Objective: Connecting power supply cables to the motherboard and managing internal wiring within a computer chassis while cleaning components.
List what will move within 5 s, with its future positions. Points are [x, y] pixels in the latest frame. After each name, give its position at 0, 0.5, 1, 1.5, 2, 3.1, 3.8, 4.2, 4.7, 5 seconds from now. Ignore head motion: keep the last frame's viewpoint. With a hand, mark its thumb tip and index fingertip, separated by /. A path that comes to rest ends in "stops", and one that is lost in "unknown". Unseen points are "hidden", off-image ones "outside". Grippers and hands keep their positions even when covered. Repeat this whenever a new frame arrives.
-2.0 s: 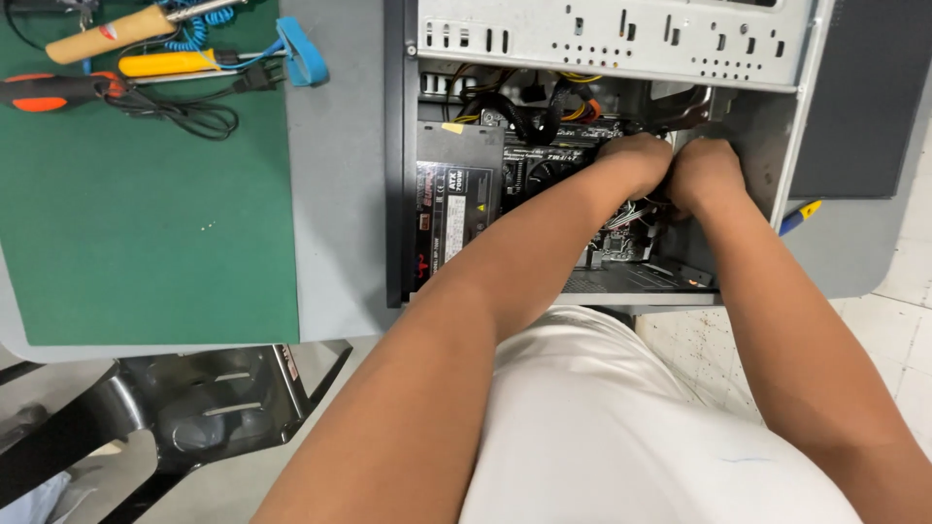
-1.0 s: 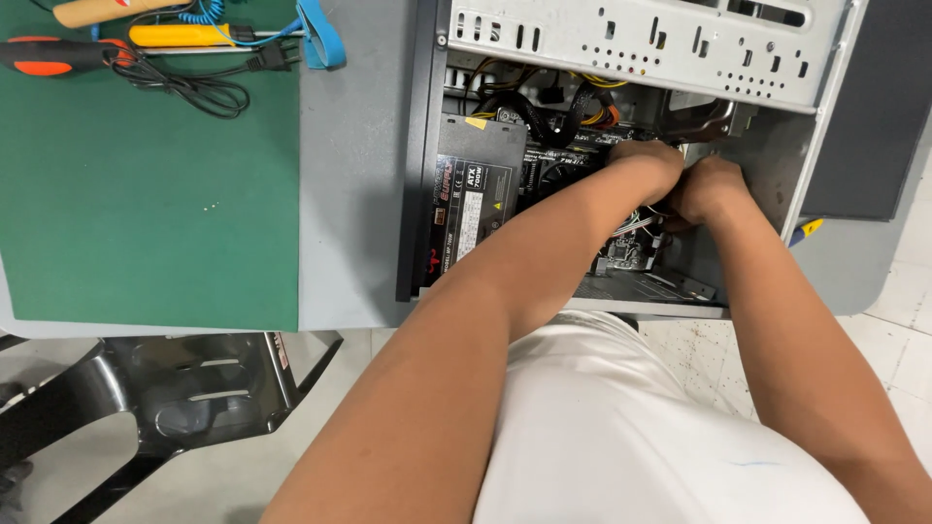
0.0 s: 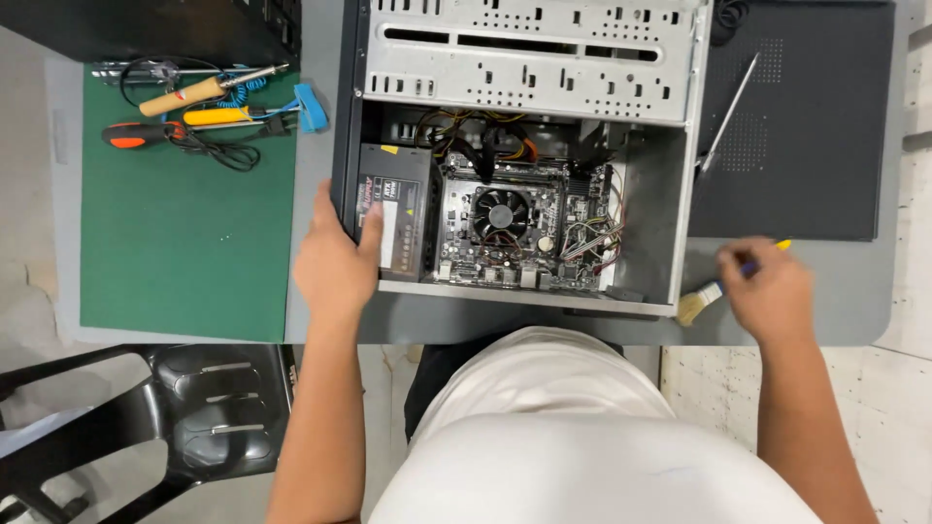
blue and yellow paintbrush: [732, 278] [733, 277] [730, 280] [745, 268] [760, 278] [630, 232] [721, 320] [743, 360] [795, 315] [774, 299]
coiled black cable: hidden [653, 305] [674, 293] [696, 281] [730, 283] [577, 208] [576, 233] [597, 241] [557, 235] [545, 217]
left hand: [373, 205]/[325, 182] [355, 203]/[325, 201] [362, 206]/[335, 203] [365, 206]/[352, 204] [365, 201]/[350, 194] [619, 204]/[593, 143] [616, 277]/[603, 189] [581, 280]/[596, 174] [557, 205]/[571, 205] [563, 207]/[582, 222]
right hand: [726, 257]/[722, 258] [699, 306]/[705, 283] [697, 228]/[716, 217] [682, 281]/[686, 272] [741, 270]/[765, 281] [596, 251]/[598, 247] [736, 267]/[641, 244] [595, 317]/[617, 345] [667, 217]/[631, 244] [671, 224]/[640, 221]

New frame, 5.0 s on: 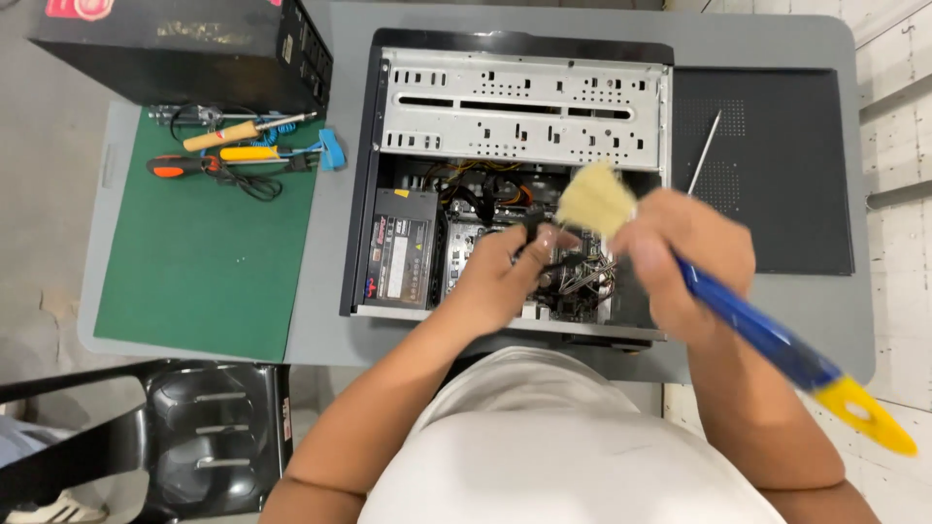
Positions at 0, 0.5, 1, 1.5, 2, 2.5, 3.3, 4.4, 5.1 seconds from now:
blue and yellow paintbrush: [717, 298] [693, 263] [723, 300] [711, 295] stops
coiled black cable: [536, 245] [523, 247] [514, 262] [594, 297] [631, 244] [615, 270] [618, 263] [605, 264] [611, 229]
left hand: [550, 232]/[568, 247] [521, 201]/[557, 205] [505, 207]/[558, 241] [619, 320]/[607, 301] [568, 229]/[571, 226] [582, 259]/[580, 265] [579, 287]/[559, 299] [567, 264]/[547, 276] [578, 236]/[587, 224]
right hand: [634, 240]/[611, 239] [650, 199]/[647, 199] [740, 305]/[764, 300] [591, 273]/[566, 273] [632, 189]/[629, 188] [619, 225]/[625, 230] [604, 209]/[621, 216] [595, 218]/[612, 217] [587, 243]/[589, 229]

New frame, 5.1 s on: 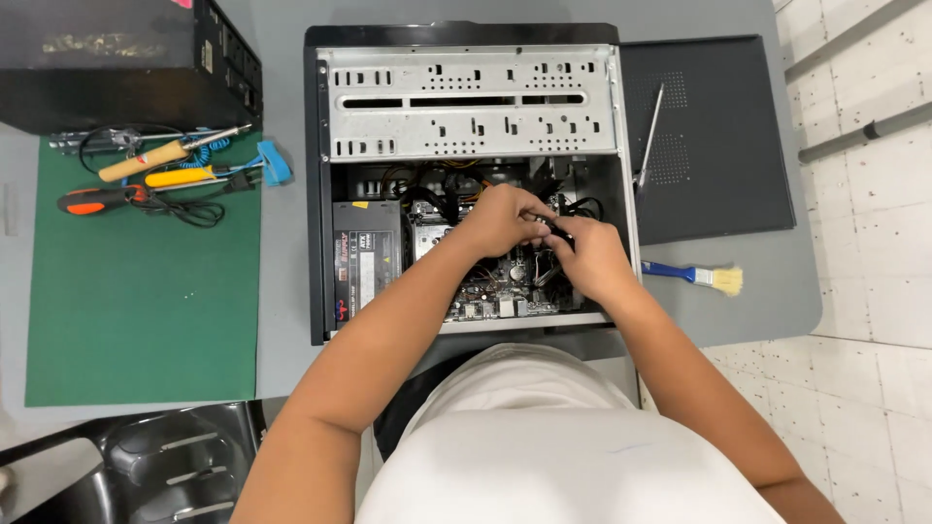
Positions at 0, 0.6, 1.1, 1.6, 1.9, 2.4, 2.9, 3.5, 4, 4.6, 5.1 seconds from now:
coiled black cable: [575, 218] [561, 210] [569, 205] [568, 205] [565, 204] [561, 201] [570, 195] [559, 195] [588, 217] stops
yellow and black power cable: [449, 167] [449, 167] [449, 167] [449, 167] [449, 167] [449, 167] [456, 173] [469, 205] [415, 248] [414, 234] [411, 193]
left hand: [545, 229]/[551, 216] [533, 212]/[515, 194] [565, 175]/[533, 180] [553, 169]/[536, 186] [558, 171]/[543, 187] [567, 170]/[538, 183] [488, 206]/[472, 173] [435, 244]/[432, 249] [418, 283]/[423, 271] [372, 271]/[371, 248] [324, 272]/[315, 251]
right hand: [554, 234]/[553, 220] [566, 219]/[572, 222] [567, 211]/[576, 217] [566, 211]/[574, 220] [565, 206]/[575, 217] [557, 208]/[563, 216] [568, 193]/[573, 181] [567, 194]/[566, 181] [511, 262]/[492, 224] [463, 271]/[452, 278] [429, 275]/[434, 270]

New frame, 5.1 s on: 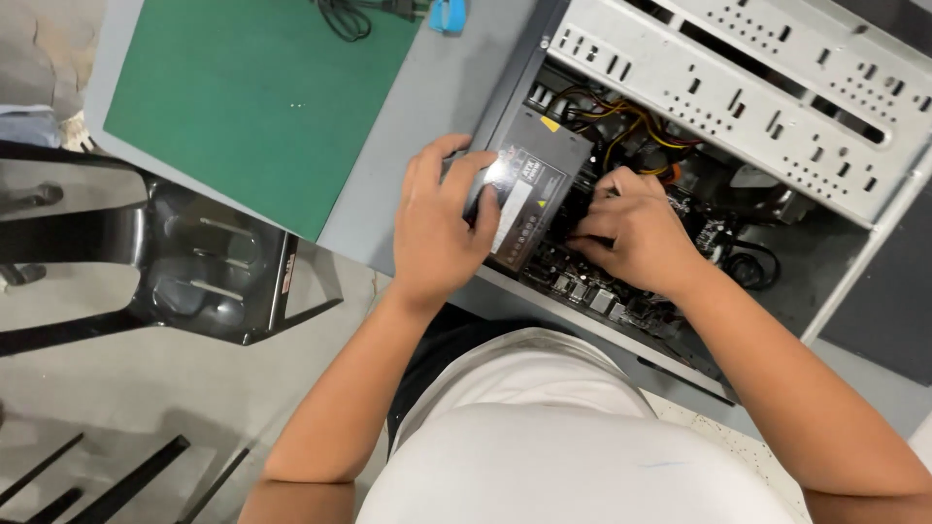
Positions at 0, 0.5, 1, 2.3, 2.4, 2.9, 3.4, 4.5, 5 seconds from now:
yellow and black power cable: [617, 143] [615, 144] [611, 151] [625, 176] stops
red, yellow and black power cable: [667, 137] [667, 137] [667, 137] [667, 137] [667, 137] [668, 134] [716, 187] [735, 213] [687, 172]
left hand: [484, 187]/[490, 160] [480, 182]/[490, 154] [481, 182]/[486, 155] [491, 190]/[494, 161] [491, 190]/[497, 163] [568, 198]/[588, 184] [667, 204]/[721, 172] [678, 193]/[708, 194] [696, 237]/[687, 247]
right hand: [571, 241]/[580, 239] [555, 260]/[565, 252] [559, 261]/[564, 256] [630, 209]/[638, 208] [687, 199]/[708, 177] [691, 180]/[701, 171] [700, 210]/[710, 190] [723, 261]/[713, 228] [742, 263]/[762, 252]

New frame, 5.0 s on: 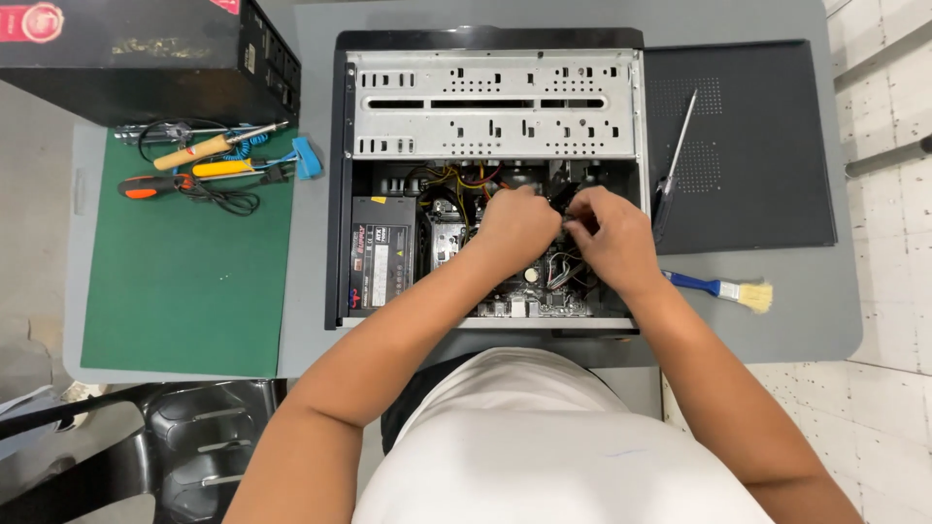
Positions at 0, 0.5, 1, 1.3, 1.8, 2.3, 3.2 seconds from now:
red, yellow and black power cable: [488, 185] [490, 184] [496, 199] [496, 200] [497, 203] [498, 203] [504, 204]
left hand: [535, 224]/[532, 234] [564, 213]/[558, 216] [571, 207]/[569, 214] [575, 210]/[573, 220] [572, 233]/[555, 223] [569, 238]/[561, 241] [589, 215]/[563, 223]
right hand: [571, 225]/[572, 210] [598, 192]/[594, 195] [620, 189]/[607, 186] [615, 187]/[602, 186] [612, 188]/[598, 189] [601, 188]/[587, 188] [599, 204]/[594, 199]

